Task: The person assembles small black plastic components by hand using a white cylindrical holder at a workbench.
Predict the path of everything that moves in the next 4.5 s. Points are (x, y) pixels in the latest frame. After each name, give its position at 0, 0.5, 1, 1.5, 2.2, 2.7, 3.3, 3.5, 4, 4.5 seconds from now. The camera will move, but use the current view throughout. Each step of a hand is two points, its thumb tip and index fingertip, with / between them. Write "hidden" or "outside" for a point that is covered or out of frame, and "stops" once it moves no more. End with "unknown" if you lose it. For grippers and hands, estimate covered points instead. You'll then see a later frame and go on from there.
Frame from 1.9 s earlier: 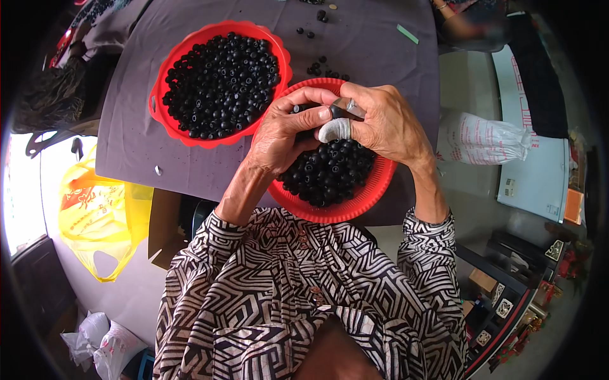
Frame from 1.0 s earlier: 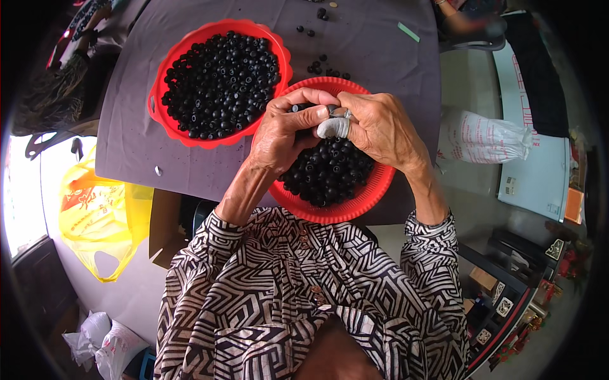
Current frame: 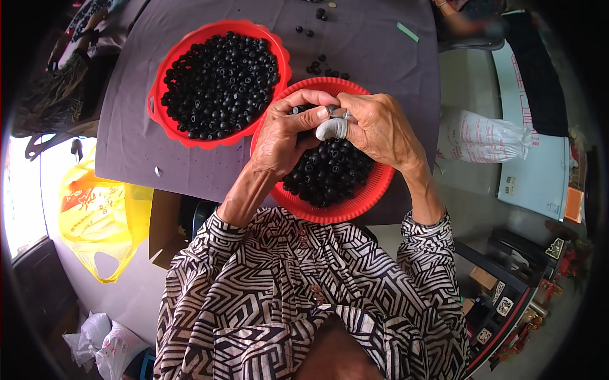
small metal knife: (342, 113) (346, 113) (348, 114) (342, 114) (367, 124) (340, 121) (325, 119) (327, 115) (340, 116) (361, 98)
handful of black beads: (302, 109) (301, 110) (302, 111) (301, 110) (311, 129) (304, 124) (309, 134) (309, 134) (307, 141) (302, 133)
black bead: (332, 110) (333, 112) (336, 114) (333, 111) (352, 111) hidden hidden hidden hidden hidden
black bead: hidden hidden hidden hidden hidden hidden hidden hidden (329, 115) (320, 104)
left hand: (326, 107)/(328, 100) (325, 110)/(329, 100) (326, 113)/(330, 103) (327, 109)/(331, 102) (307, 93)/(334, 102) (288, 92)/(321, 93) (302, 102)/(319, 102) (305, 104)/(321, 105) (317, 109)/(325, 115) (308, 99)/(323, 103)
right hand: (321, 135)/(346, 112) (322, 128)/(352, 108) (324, 129)/(354, 108) (330, 124)/(349, 112) (358, 122)/(354, 105) (341, 120)/(332, 105) (339, 120)/(318, 104) (339, 119)/(322, 104) (334, 124)/(327, 111) (330, 112)/(344, 100)

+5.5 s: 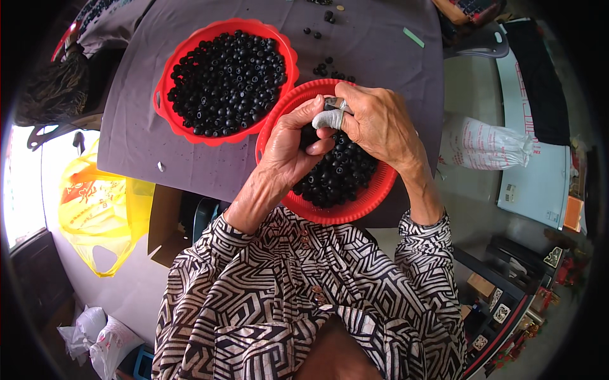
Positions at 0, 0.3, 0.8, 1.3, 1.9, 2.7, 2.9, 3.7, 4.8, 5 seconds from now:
small metal knife: (338, 104) (336, 106) (342, 106) (342, 106) (345, 112) (329, 127) (327, 129) (359, 108) (346, 105) (345, 106)
left hand: (317, 95)/(326, 105) (316, 96)/(328, 105) (315, 97)/(322, 107) (318, 99)/(325, 110) (319, 97)/(333, 108) (301, 90)/(326, 86) (305, 91)/(325, 86) (326, 103)/(330, 111) (323, 101)/(333, 103) (323, 101)/(331, 104)
right hand: (333, 111)/(346, 103) (332, 111)/(346, 105) (325, 116)/(349, 104) (329, 113)/(349, 104) (337, 110)/(340, 96) (342, 129)/(324, 111) (339, 131)/(324, 114) (344, 119)/(348, 107) (328, 117)/(349, 102) (328, 117)/(349, 103)

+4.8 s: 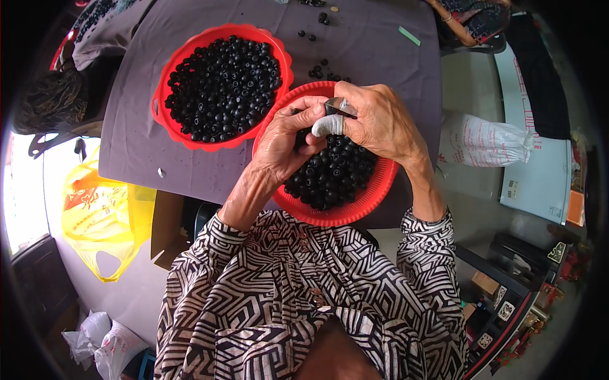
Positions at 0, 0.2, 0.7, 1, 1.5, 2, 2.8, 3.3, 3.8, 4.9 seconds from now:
small metal knife: (341, 107) (339, 108) (335, 113) (342, 111) (334, 111) (357, 116) (348, 112) (365, 106) (341, 105) (345, 107)
handful of black beads: (302, 138) (300, 138) (303, 139) (303, 140) (303, 139) (303, 138) (294, 122) (305, 135) stops
left hand: (317, 104)/(327, 106) (317, 104)/(326, 107) (318, 107)/(324, 112) (316, 107)/(325, 113) (316, 104)/(327, 111) (299, 100)/(329, 116) (291, 84)/(318, 84) (314, 99)/(329, 102) (315, 96)/(328, 103) (320, 97)/(328, 107)
right hand: (323, 120)/(343, 104) (323, 120)/(344, 105) (320, 126)/(346, 114) (324, 121)/(348, 108) (321, 123)/(346, 111) (347, 121)/(343, 104) (325, 116)/(324, 98) (328, 120)/(347, 101) stops

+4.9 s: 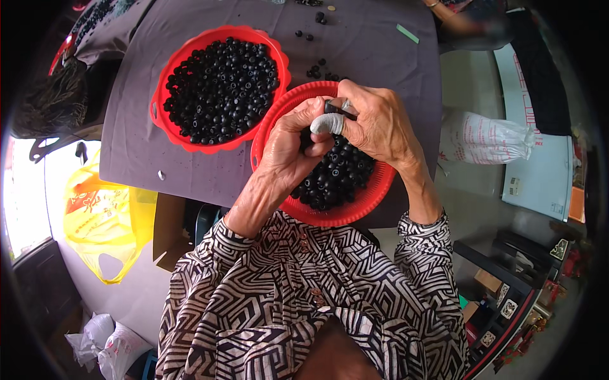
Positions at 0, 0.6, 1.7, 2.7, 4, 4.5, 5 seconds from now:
small metal knife: (342, 107) (336, 107) (345, 109) (337, 110) (338, 111) (354, 123) (319, 131)
left hand: (316, 98)/(324, 107) (316, 98)/(322, 106) (313, 105)/(322, 101) (314, 108)/(318, 100) (316, 104)/(320, 99) (302, 107)/(324, 114) (297, 103)/(323, 107)
right hand: (321, 119)/(344, 104) (320, 117)/(342, 104) (325, 120)/(345, 106) (321, 123)/(347, 108) (322, 120)/(348, 107) (344, 129)/(353, 118) (331, 130)/(320, 119)

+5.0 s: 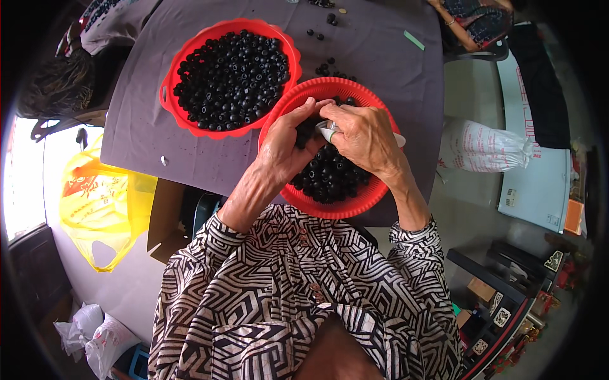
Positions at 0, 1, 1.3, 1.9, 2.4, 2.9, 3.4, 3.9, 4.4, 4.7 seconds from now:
small metal knife: (326, 126) (355, 118) (363, 112) (366, 109) (360, 105) (352, 106) (352, 111) (361, 109) (350, 109) (351, 111)
left hand: (307, 97)/(331, 103) (324, 107)/(333, 110) (329, 100)/(338, 96) (337, 101)/(345, 91) (336, 101)/(345, 94) (336, 101)/(343, 93) (337, 105)/(344, 101) (334, 101)/(344, 96) stops
right hand: (338, 126)/(328, 114) (341, 113)/(345, 105) (343, 108)/(343, 93) (339, 122)/(357, 101) (333, 122)/(361, 98) (334, 120)/(358, 102) (341, 121)/(362, 113) (334, 126)/(364, 105) (329, 123)/(361, 109) (331, 122)/(358, 108)

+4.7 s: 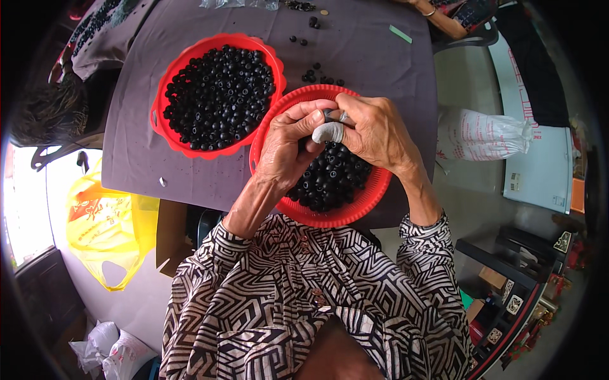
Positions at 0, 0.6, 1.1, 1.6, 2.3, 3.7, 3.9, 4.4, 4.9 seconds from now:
small metal knife: (338, 117) (334, 120) (346, 121) (322, 125) (346, 114) (338, 107) (336, 107) (336, 110) (341, 110)
handful of black beads: (304, 143) (301, 145) (289, 138) (302, 137) (306, 143) (297, 137) stops
left hand: (319, 110)/(328, 105) (319, 113)/(327, 108) (274, 99)/(312, 108) (282, 92)/(326, 99) (311, 105)/(320, 112) (308, 100)/(323, 96) stops
right hand: (318, 131)/(344, 113) (316, 137)/(346, 117) (337, 128)/(334, 111) (327, 130)/(315, 117) (329, 116)/(325, 102) (311, 127)/(339, 109) (309, 133)/(340, 110) (308, 133)/(334, 107) (313, 126)/(337, 104)

